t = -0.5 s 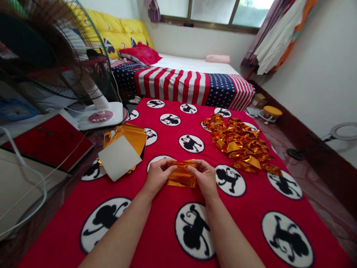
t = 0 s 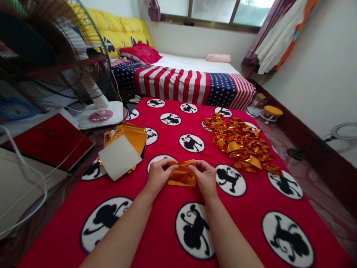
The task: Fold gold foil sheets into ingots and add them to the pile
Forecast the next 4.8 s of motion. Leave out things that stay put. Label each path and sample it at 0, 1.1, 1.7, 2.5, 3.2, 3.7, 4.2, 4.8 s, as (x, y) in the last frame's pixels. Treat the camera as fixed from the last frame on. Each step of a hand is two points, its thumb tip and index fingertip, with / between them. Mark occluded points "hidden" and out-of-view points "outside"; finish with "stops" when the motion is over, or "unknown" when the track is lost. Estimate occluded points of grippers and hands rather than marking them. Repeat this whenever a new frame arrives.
right hand: (189, 165)/(190, 164) (189, 167)/(190, 165) (189, 166)/(190, 167) (189, 166)/(191, 167) (190, 166)/(191, 168) (189, 167)/(189, 170) (189, 170)/(189, 171) (189, 169)/(189, 167)

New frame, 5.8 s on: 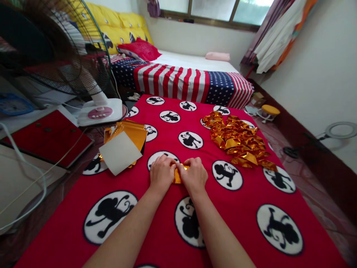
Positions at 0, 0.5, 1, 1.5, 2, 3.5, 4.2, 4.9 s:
right hand: (179, 163)/(186, 164) (188, 166)/(186, 165) (183, 165)/(186, 164) (183, 162)/(186, 164) (186, 164)/(187, 165) (188, 166)/(188, 164) (185, 166)/(184, 166) (183, 167)/(183, 170)

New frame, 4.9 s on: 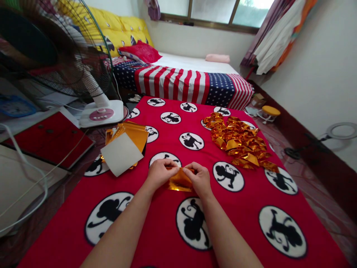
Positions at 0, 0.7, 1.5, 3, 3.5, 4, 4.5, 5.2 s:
left hand: (178, 168)/(178, 168) (180, 165)/(178, 166) (179, 164)/(178, 165) (179, 167)/(179, 168) (178, 170)/(181, 172) (172, 159)/(172, 156) (182, 171)/(181, 170) (179, 164)/(177, 164)
right hand: (184, 169)/(184, 171) (187, 167)/(187, 168) (191, 164)/(189, 168) (190, 166)/(189, 172) (185, 168)/(187, 175) (194, 165)/(195, 171) (187, 167)/(187, 174) (187, 167)/(190, 159)

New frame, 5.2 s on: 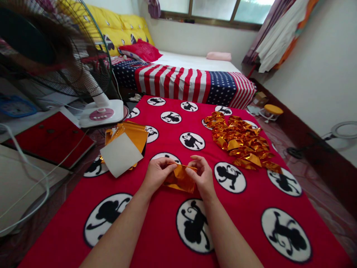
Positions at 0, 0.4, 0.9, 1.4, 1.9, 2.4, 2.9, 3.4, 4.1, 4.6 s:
gold foil sheet with pale backing: (181, 179) (180, 179) (178, 175) (184, 158) (174, 157) (181, 159) (181, 159) (179, 161) (184, 149) (174, 163)
left hand: (179, 165)/(177, 165) (178, 165)/(177, 165) (174, 161)/(173, 157) (170, 156)/(170, 150) (169, 156)/(161, 144) (171, 157)/(161, 145) (168, 155)/(167, 148) (159, 151)/(167, 154) (171, 158)/(174, 154) (168, 156)/(169, 154)
right hand: (187, 169)/(191, 160) (184, 171)/(187, 161) (187, 168)/(188, 163) (195, 166)/(193, 165) (196, 165)/(194, 158) (185, 167)/(193, 155) (185, 167)/(190, 157) (189, 167)/(186, 158) (180, 172)/(194, 150) (193, 168)/(197, 151)

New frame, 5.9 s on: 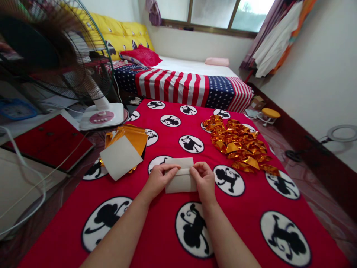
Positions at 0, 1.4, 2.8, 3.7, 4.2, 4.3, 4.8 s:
gold foil sheet with pale backing: (180, 176) (179, 160) (181, 165) stops
left hand: (178, 169)/(181, 167) (177, 170)/(176, 167) (178, 169)/(175, 157) (175, 165)/(174, 157) (175, 165)/(174, 157) (176, 165)/(174, 157) (175, 165)/(171, 153)
right hand: (191, 167)/(194, 168) (188, 171)/(187, 167) (189, 166)/(190, 164) (189, 166)/(190, 174) stops

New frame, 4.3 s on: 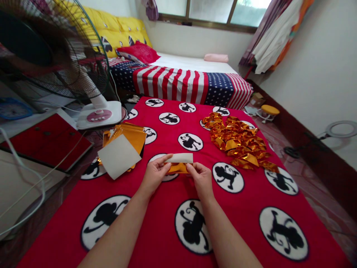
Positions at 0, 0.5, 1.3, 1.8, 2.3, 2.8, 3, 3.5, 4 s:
left hand: (174, 163)/(173, 155) (174, 163)/(170, 151) (169, 165)/(170, 154) (168, 165)/(169, 157) (172, 166)/(173, 167) (173, 170)/(173, 167) (171, 169)/(173, 166) (170, 170)/(173, 166) (168, 170)/(173, 166)
right hand: (188, 164)/(189, 173) (187, 165)/(188, 173) (186, 166)/(187, 173) (186, 167)/(187, 166) (180, 169)/(184, 168) (185, 172)/(184, 168) (187, 172)/(184, 168) stops

